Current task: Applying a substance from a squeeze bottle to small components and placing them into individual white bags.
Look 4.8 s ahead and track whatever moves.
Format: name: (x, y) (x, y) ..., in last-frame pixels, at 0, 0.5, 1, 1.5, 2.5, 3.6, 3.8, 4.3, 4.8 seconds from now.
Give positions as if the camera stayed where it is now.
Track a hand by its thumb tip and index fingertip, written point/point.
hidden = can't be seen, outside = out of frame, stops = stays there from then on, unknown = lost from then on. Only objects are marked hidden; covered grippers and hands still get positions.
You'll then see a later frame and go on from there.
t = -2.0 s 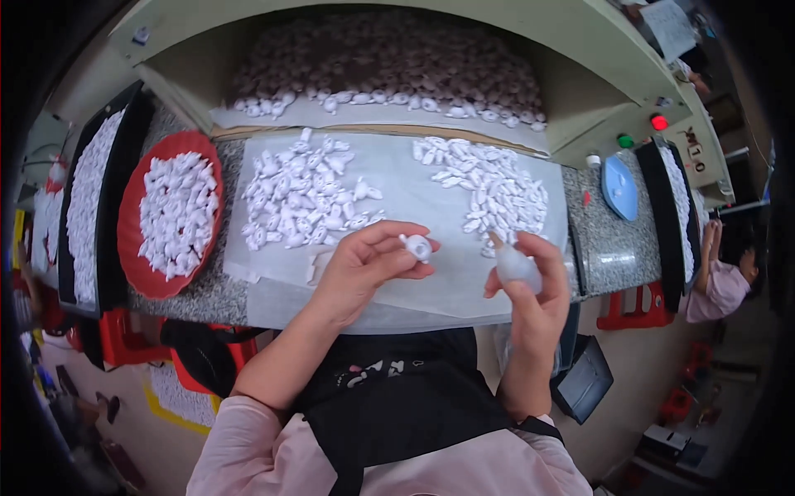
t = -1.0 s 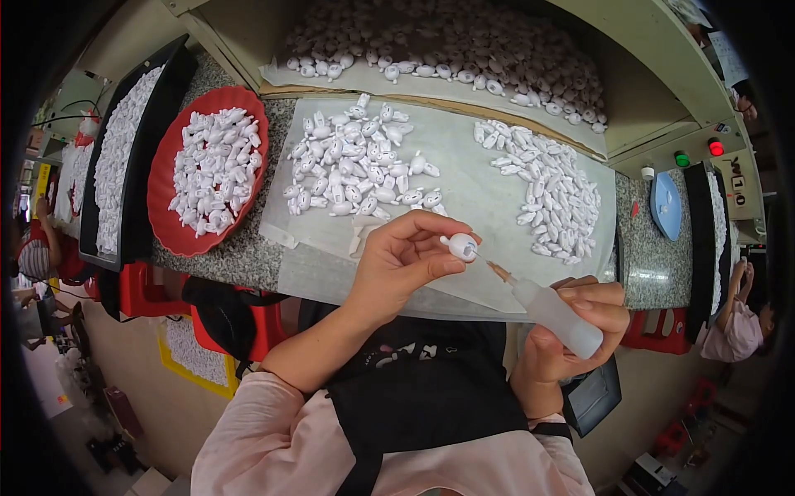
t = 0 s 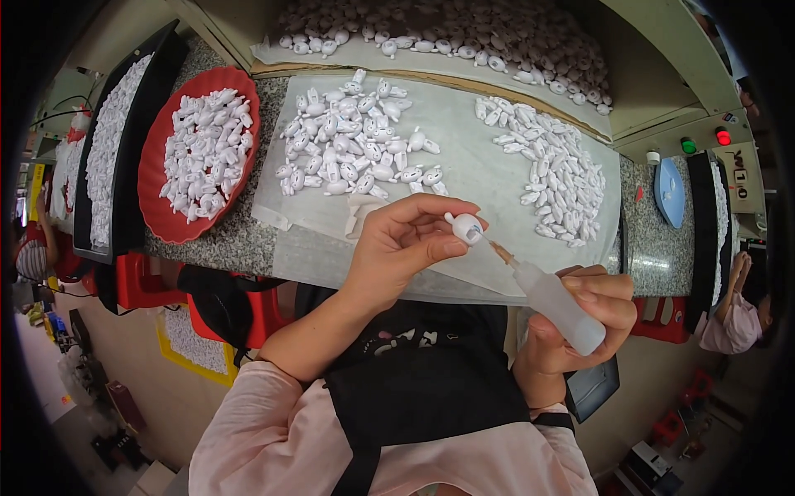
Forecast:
translucent squeeze bottle: (558, 306) (554, 312) (558, 315) (552, 294) (606, 299) (562, 175) (584, 181) (573, 275) (550, 283)
white plastic figurine body: (467, 231) (468, 232) (467, 229) (469, 223) hidden (451, 203) (442, 203) (466, 226) (482, 238)
small oblong white plastic piece: hidden hidden hidden hidden hidden hidden hidden (526, 247) (499, 249)
right hand: (507, 325)/(581, 296) (499, 328)/(576, 300) (507, 328)/(581, 300) (508, 311)/(576, 284) (592, 302)/(617, 274) (562, 180)/(562, 160) (563, 179)/(566, 162) (527, 257)/(540, 245) (505, 263)/(520, 256)

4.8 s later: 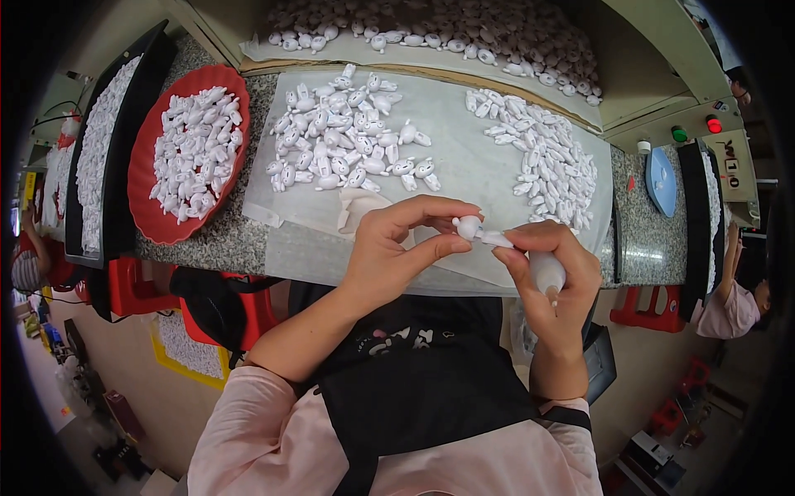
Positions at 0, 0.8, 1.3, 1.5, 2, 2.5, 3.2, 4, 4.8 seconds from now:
translucent squeeze bottle: (547, 272) (576, 275) (566, 254) (565, 251) (560, 239) (554, 269) (545, 279) (519, 208) (543, 252)
white plastic figurine body: (482, 227) (521, 246) (512, 246) (510, 246) (508, 240) (505, 245) (498, 250) (479, 181) (451, 163)
small oblong white plastic piece: (494, 239) (548, 253) (535, 252) (531, 250) (528, 242) (525, 253) (516, 261) (493, 188) (438, 159)
right hand: (501, 253)/(516, 245) (529, 269)/(543, 255) (523, 263)/(536, 252) (520, 262)/(531, 252) (515, 255)/(527, 245) (511, 268)/(523, 256) (502, 270)/(518, 263) (488, 200)/(494, 192) (538, 262)/(545, 227)

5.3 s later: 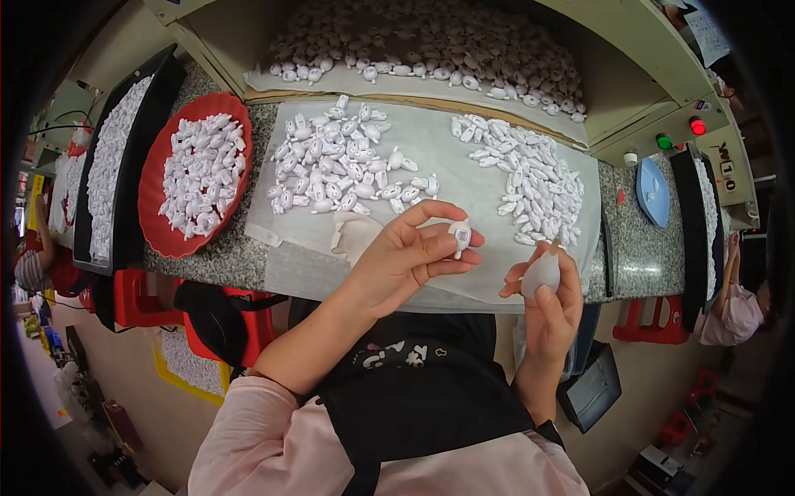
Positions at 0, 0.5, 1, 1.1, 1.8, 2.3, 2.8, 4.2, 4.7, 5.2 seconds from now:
translucent squeeze bottle: (542, 275) (566, 268) (566, 269) (580, 272) (545, 316) (539, 315) (535, 319) (526, 321) (556, 239) (519, 219)
white plastic figurine body: (460, 236) (460, 237) (466, 244) (466, 246) (463, 248) (464, 250) (463, 251) (459, 252) (423, 223) (394, 219)
left hand: (451, 240)/(468, 214) (449, 240)/(468, 223) (457, 243)/(473, 227) (460, 249)/(471, 226) (452, 251)/(469, 231) (452, 256)/(469, 234) (453, 258)/(469, 233) (453, 263)/(461, 234) (412, 227)/(429, 206) (380, 224)/(398, 202)
right hand: (542, 289)/(543, 252) (577, 277)/(574, 252) (574, 279)/(573, 251) (584, 284)/(586, 254) (508, 333)/(566, 308) (495, 328)/(557, 304) (489, 331)/(551, 309) (490, 336)/(541, 313) (549, 241)/(569, 229) (522, 229)/(518, 210)

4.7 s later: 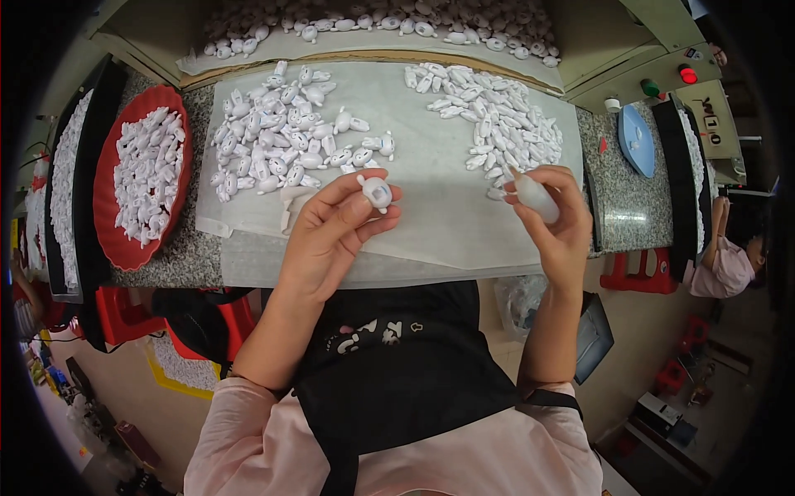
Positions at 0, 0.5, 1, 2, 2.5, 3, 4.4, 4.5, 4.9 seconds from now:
translucent squeeze bottle: (535, 197) (491, 176) (520, 222) (495, 253) (498, 295) (498, 318) (506, 268) (502, 276) (493, 287)
white plastic figurine body: (376, 192) (341, 193) (395, 205) (419, 233) (419, 269) (417, 288) (438, 247) (436, 254) (429, 266)
small oblong white plastic piece: hidden hidden (467, 210) (442, 237) (441, 271) (438, 289) (462, 252) (459, 259) (451, 268)
left hand: (363, 199)/(382, 172) (324, 201)/(344, 172) (388, 221)/(395, 186) (409, 248)/(419, 215) (412, 280)/(426, 249) (411, 294)/(429, 268) (427, 261)/(448, 227) (424, 268)/(446, 235) (421, 281)/(441, 245)
right hand: (528, 200)/(549, 185) (495, 187)/(489, 166) (477, 219)/(478, 202) (448, 248)/(459, 233) (444, 284)/(454, 269) (442, 298)/(453, 285) (461, 263)/(470, 249) (457, 270)/(469, 258) (448, 280)/(462, 267)

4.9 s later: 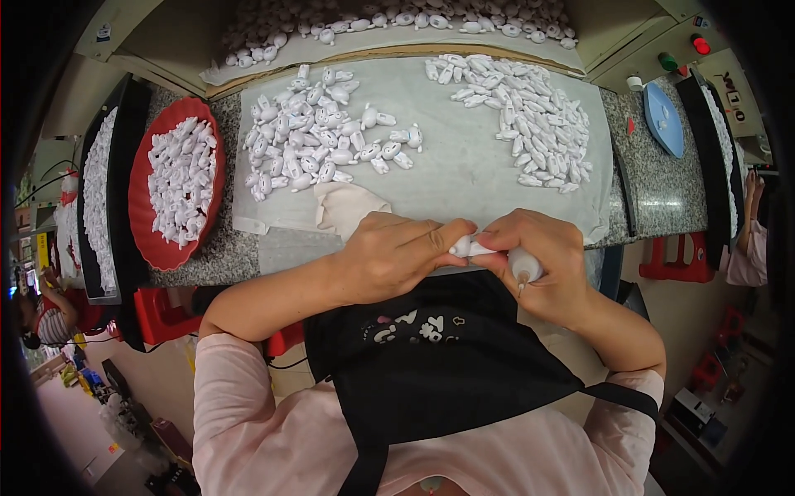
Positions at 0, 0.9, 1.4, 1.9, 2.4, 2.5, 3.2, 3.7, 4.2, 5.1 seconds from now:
translucent squeeze bottle: (524, 265) (516, 239) (529, 204) (524, 205) (530, 204) (535, 198) (388, 225) (421, 259) (443, 246) (485, 185)
white plastic figurine body: (461, 247) (444, 208) (449, 209) (445, 209) (455, 213) (466, 211) (296, 207) (345, 226) (396, 241) hidden
small oblong white plastic piece: (482, 248) (465, 215) (471, 200) (469, 202) (477, 205) (479, 197) (286, 188) (362, 203) hidden hidden
small off-white wiping cloth: (347, 207) (347, 207) (347, 207) (347, 207) (347, 207) (347, 207) (357, 228) (346, 237) (370, 225) (407, 206)
left hand: (454, 262)/(471, 225) (437, 226)/(454, 182) (440, 204)/(458, 219) (433, 197)/(458, 220) (451, 221)/(469, 206) (451, 207)/(474, 209) (276, 212)/(303, 199) (343, 228)/(359, 211) (393, 247)/(399, 227) (284, 136)/(281, 107)
right hand: (481, 260)/(493, 245) (463, 226)/(476, 210) (478, 211)/(480, 189) (471, 216)/(478, 197) (481, 218)/(483, 202) (483, 210)/(484, 195) (384, 220)/(368, 209) (396, 233)/(367, 215) (419, 254)/(426, 230) (450, 193)/(468, 169)

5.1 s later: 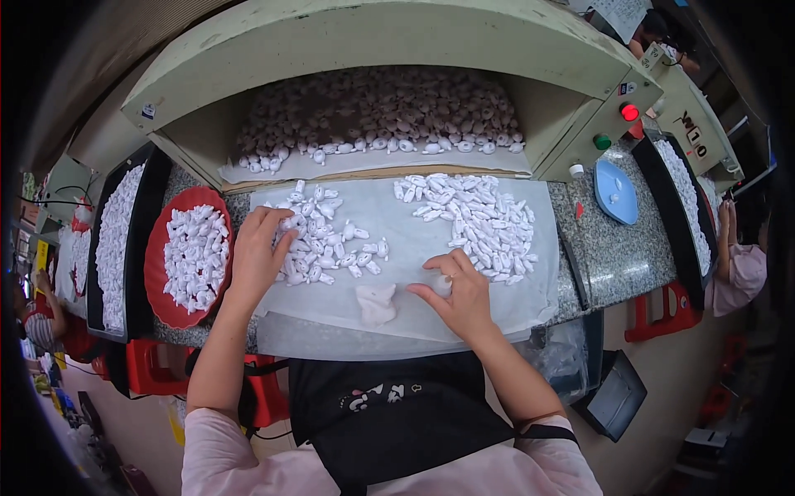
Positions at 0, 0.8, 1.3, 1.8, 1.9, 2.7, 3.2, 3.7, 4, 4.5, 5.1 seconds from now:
small off-white wiping cloth: (376, 304) (376, 304) (376, 304) (376, 304) (376, 304) (376, 304) (376, 304) (376, 304) (376, 304) (376, 304) (380, 277)
left hand: (287, 238)/(287, 215) (432, 110)/(418, 87) (426, 108)/(412, 88) (416, 91)/(403, 83) (407, 91)/(395, 79) (348, 86)/(342, 74) (314, 111)/(310, 99) (323, 127)/(317, 101) (338, 153)/(331, 119) (389, 269)/(399, 237) (249, 266)/(225, 225)
right hand: (414, 293)/(428, 274) (502, 266)/(521, 228) (458, 193)/(466, 172) (485, 229)/(485, 202) (495, 244)/(493, 217) (485, 293)/(485, 277) (488, 297)/(486, 286) (481, 309)/(476, 299) (493, 308)/(487, 296) (476, 331)/(473, 323) (387, 291)/(376, 276)

